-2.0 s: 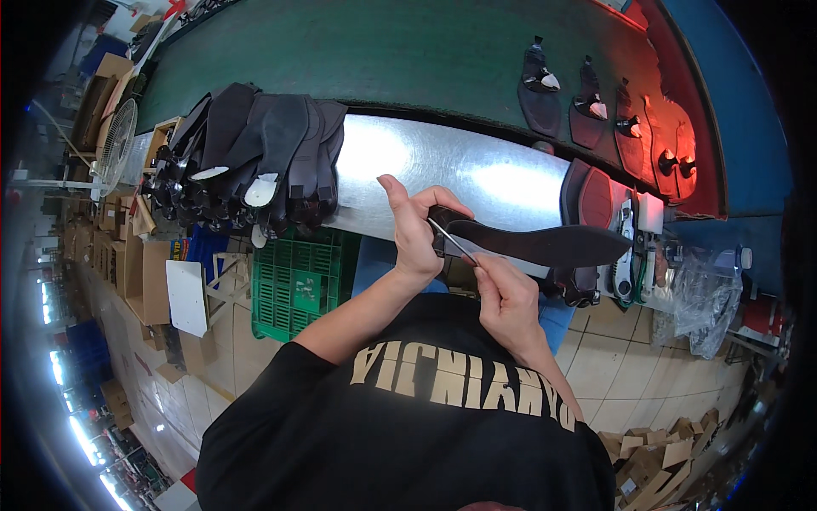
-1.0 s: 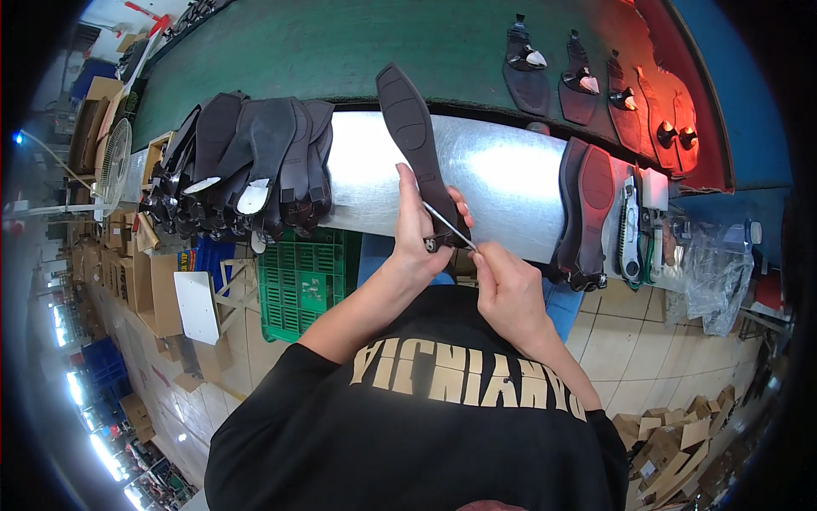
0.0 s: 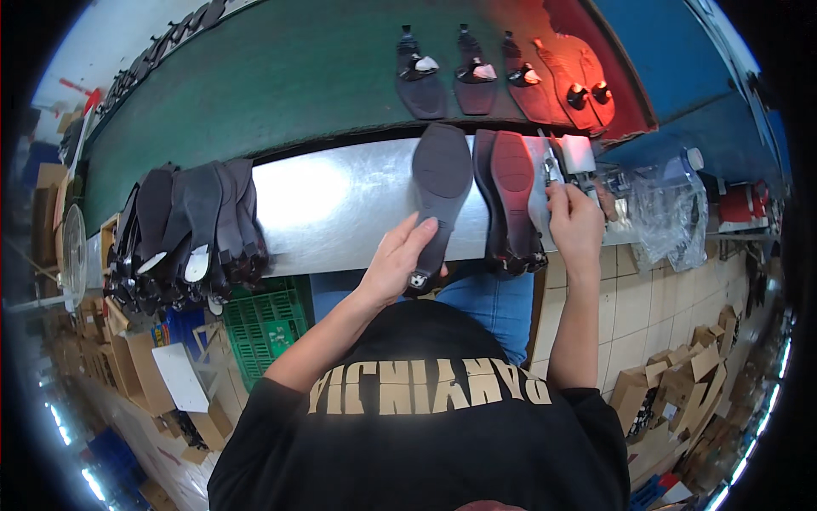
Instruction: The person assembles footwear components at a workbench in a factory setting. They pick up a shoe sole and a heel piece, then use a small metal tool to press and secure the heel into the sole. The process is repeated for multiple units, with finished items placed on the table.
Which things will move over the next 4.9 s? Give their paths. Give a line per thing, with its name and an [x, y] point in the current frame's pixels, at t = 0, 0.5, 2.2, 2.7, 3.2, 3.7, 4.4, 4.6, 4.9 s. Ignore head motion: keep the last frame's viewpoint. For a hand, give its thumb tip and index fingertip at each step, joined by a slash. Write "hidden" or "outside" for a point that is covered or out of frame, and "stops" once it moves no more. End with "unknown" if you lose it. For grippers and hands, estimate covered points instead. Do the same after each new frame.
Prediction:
metal file with wooden handle: [550, 169] [519, 161] [535, 319] [552, 318] [521, 161] [529, 167] [531, 189] stops
black shoe sole with heel: [438, 202] [474, 191] [512, 291] hidden hidden hidden hidden hidden hidden
stack of black heeled soles: [508, 199] [517, 219] [521, 292] hidden hidden hidden hidden hidden hidden
black shoe sole: [419, 82] [419, 82] [419, 82] [419, 82] [416, 91] [433, 90] [479, 260] [476, 271] [470, 278]
black heel piece with white face: [420, 65] [420, 65] [420, 65] [420, 65] [417, 71] [429, 57] [438, 256] [430, 261] [424, 260]
left hand: [433, 219]/[448, 229] [477, 211]/[467, 183] [377, 207]/[375, 192] [367, 164]/[367, 150] [414, 79]/[399, 64] [428, 74]/[422, 59] [422, 255]/[426, 228] [417, 258]/[420, 231] [421, 270]/[425, 239]
right hand: [550, 187]/[548, 196] [511, 175]/[505, 193] [527, 308]/[526, 314] [545, 317]/[542, 315] [527, 197]/[527, 173] [528, 193]/[530, 172] [472, 292]/[494, 264] [469, 298]/[478, 252] [467, 301]/[471, 259]

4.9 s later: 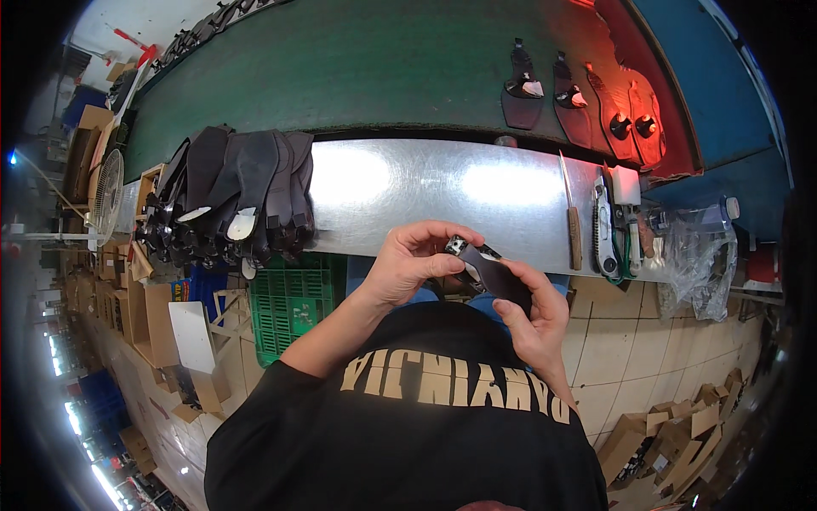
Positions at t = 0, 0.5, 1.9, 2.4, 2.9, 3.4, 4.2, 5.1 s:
black shoe sole: [503, 281] [503, 281] [501, 287] [496, 292] [492, 288] [494, 293] [493, 288] [480, 306]
black heel piece with white face: [463, 255] [462, 255] [478, 271] [475, 265] [469, 267] [476, 265] [462, 275] [452, 293]
left hand: [458, 266]/[467, 237] [458, 269]/[469, 242] [452, 278]/[483, 252] [452, 270]/[481, 245] [454, 275]/[479, 251] [458, 272]/[483, 247] [457, 260]/[475, 253] [464, 277]/[471, 282]
right hand: [496, 303]/[507, 264] [499, 302]/[506, 261] [494, 296]/[499, 258] [490, 290]/[490, 278] [480, 307]/[481, 288] [479, 302]/[488, 289] [489, 285]/[501, 278] [475, 295]/[482, 289]

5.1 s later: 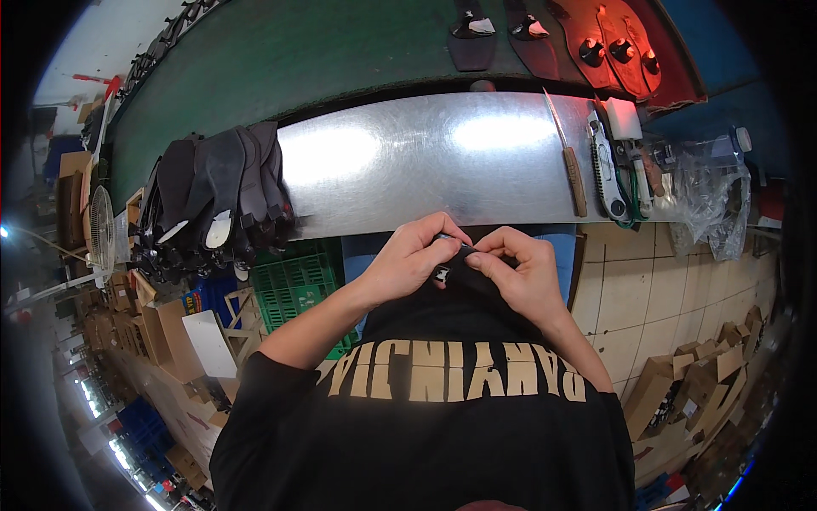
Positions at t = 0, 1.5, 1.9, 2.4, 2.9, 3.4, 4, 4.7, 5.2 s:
metal file with wooden handle: [567, 149] [454, 205] [498, 178] [497, 173] [446, 222] [463, 205] [433, 222] [414, 265] [425, 231]
black shoe sole: [480, 271] [482, 157] [477, 152] [492, 153] [472, 164] [485, 171] [478, 155] [467, 118] [489, 154]
black heel piece with white face: [446, 261] [423, 217] [425, 217] [434, 219] [426, 211] [413, 216] [408, 211] [410, 209] [416, 223]
left hand: [457, 241]/[466, 244] [413, 179]/[421, 190] [413, 176]/[421, 186] [427, 177]/[435, 189] [388, 164]/[430, 175] [364, 165]/[418, 194] [363, 148]/[403, 185] [374, 146]/[395, 180] [374, 164]/[402, 191]
right hand: [473, 259]/[479, 251] [467, 228]/[462, 192] [469, 209]/[469, 206] [469, 204]/[475, 210] [469, 241]/[465, 197] [469, 232]/[452, 214] [455, 251]/[449, 241] [446, 269]/[451, 267] [447, 246]/[450, 242]

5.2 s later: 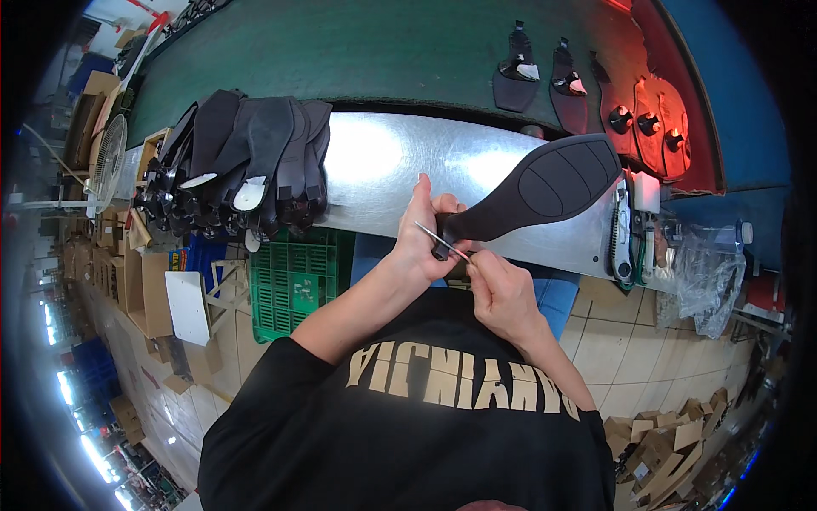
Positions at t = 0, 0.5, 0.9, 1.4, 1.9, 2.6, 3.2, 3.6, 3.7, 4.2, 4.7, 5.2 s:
metal file with wooden handle: [456, 250] [480, 255] [492, 225] [493, 249] [607, 215] [545, 204] [569, 202] [554, 211] stops
black shoe sole: [530, 195] [510, 180] [521, 199] [534, 208] [571, 191] [615, 208] stops
black heel piece with white face: [443, 240] [461, 223] [475, 246] [479, 251] [546, 269] [595, 267] stops
black shoe sole: [516, 83] [516, 83] [516, 83] [516, 83] [516, 83] [520, 70] [556, 112] [652, 264] [594, 319] [540, 267] [540, 268] [551, 281]
black heel piece with white face: [522, 70] [522, 70] [522, 70] [522, 70] [522, 70] [533, 78] [562, 92] [523, 227] [511, 230] [497, 237] [499, 235] [515, 255]
left hand: [419, 175]/[442, 208] [454, 188]/[475, 193] [469, 228]/[480, 222] [473, 232]/[487, 228] [522, 224]/[528, 235] [520, 90]/[508, 76] [516, 110]/[516, 90] [487, 228]/[496, 203] [480, 226]/[490, 199] [473, 235]/[483, 203] [476, 243]/[488, 208] [470, 260]/[494, 233]
right hand: [471, 269]/[476, 266] [482, 268]/[482, 258] [473, 262]/[486, 220] [480, 252]/[485, 228] [575, 220]/[583, 203] [552, 228]/[559, 197] [573, 210]/[580, 199] [617, 266]/[613, 240] [564, 285]/[589, 264] [519, 286]/[535, 244] [523, 285]/[532, 246] [522, 290]/[529, 253]

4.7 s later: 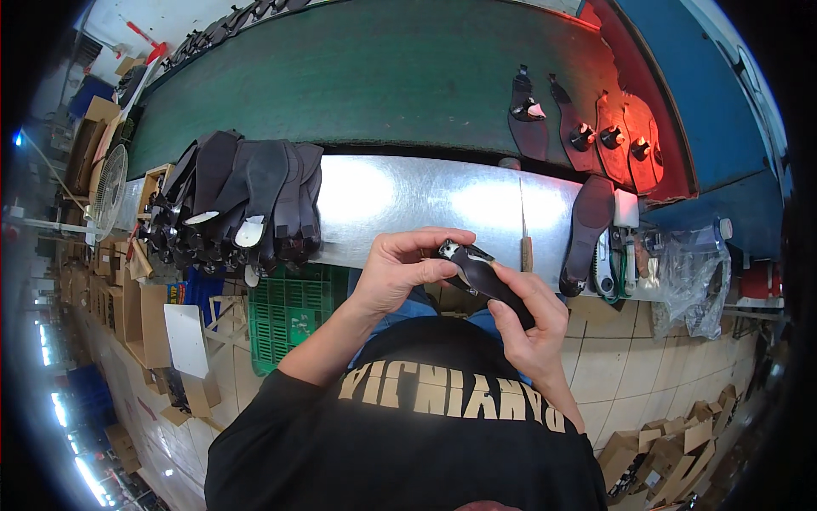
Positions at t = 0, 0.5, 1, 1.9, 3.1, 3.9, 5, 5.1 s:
metal file with wooden handle: [526, 235] [526, 235] [526, 235] [526, 235] [526, 235] [526, 235] [507, 241] [506, 243]
black shoe sole: [494, 285] [496, 297] [496, 299] [486, 297] [501, 307] [462, 211] [491, 212] [495, 214]
black heel piece with white face: [456, 259] [462, 276] [470, 280] [468, 269] [457, 293] [380, 239] [442, 260] [448, 262]
left hand: [450, 270]/[459, 238] [445, 286]/[464, 260] [447, 289]/[473, 262] [449, 278]/[471, 252] [459, 278]/[476, 278] [387, 223]/[400, 213] [442, 226]/[445, 231] [442, 229]/[445, 232]
right hand: [495, 305]/[500, 269] [494, 309]/[496, 275] [492, 305]/[492, 272] [471, 313]/[479, 296] [483, 298]/[494, 299] [536, 231]/[547, 205] [487, 266]/[484, 257] [485, 262]/[480, 260]

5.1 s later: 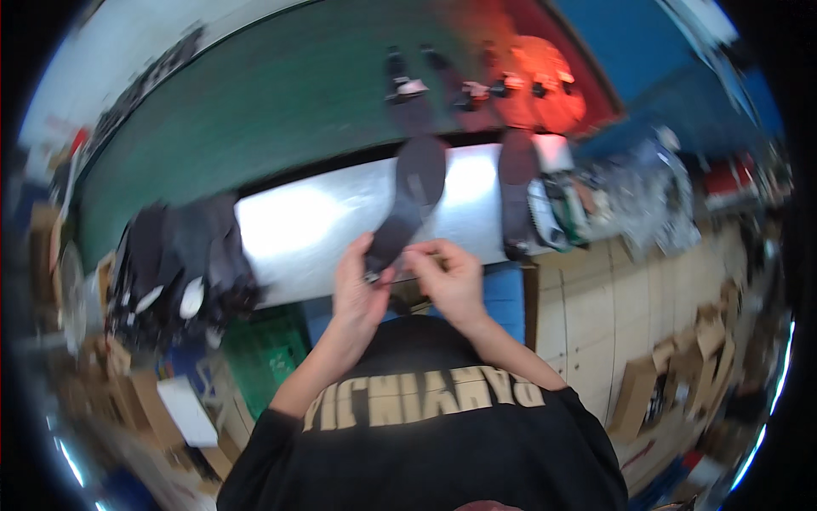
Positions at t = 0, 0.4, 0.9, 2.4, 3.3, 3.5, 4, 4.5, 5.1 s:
metal file with wooden handle: [428, 230] [437, 216] [434, 224] [398, 271] [392, 275] [389, 277] [380, 281] [380, 305] [404, 220]
black shoe sole: [410, 204] [412, 192] [434, 201] [438, 233] [360, 175] [356, 178] [374, 184] [382, 190] [385, 201]
left hand: [363, 238]/[369, 238] [364, 225]/[378, 226] [376, 231]/[384, 230] [329, 241]/[390, 257] [320, 221]/[367, 230] [316, 229]/[369, 231] [333, 219]/[370, 237] [339, 218]/[371, 238] [350, 224]/[377, 228]
right hand: [413, 256]/[409, 255] [410, 244]/[408, 248] [419, 251]/[417, 254] [412, 289]/[396, 270] [414, 293]/[411, 290] [411, 288]/[411, 285] [406, 292]/[406, 290] [405, 316]/[408, 315] [398, 247]/[394, 248]

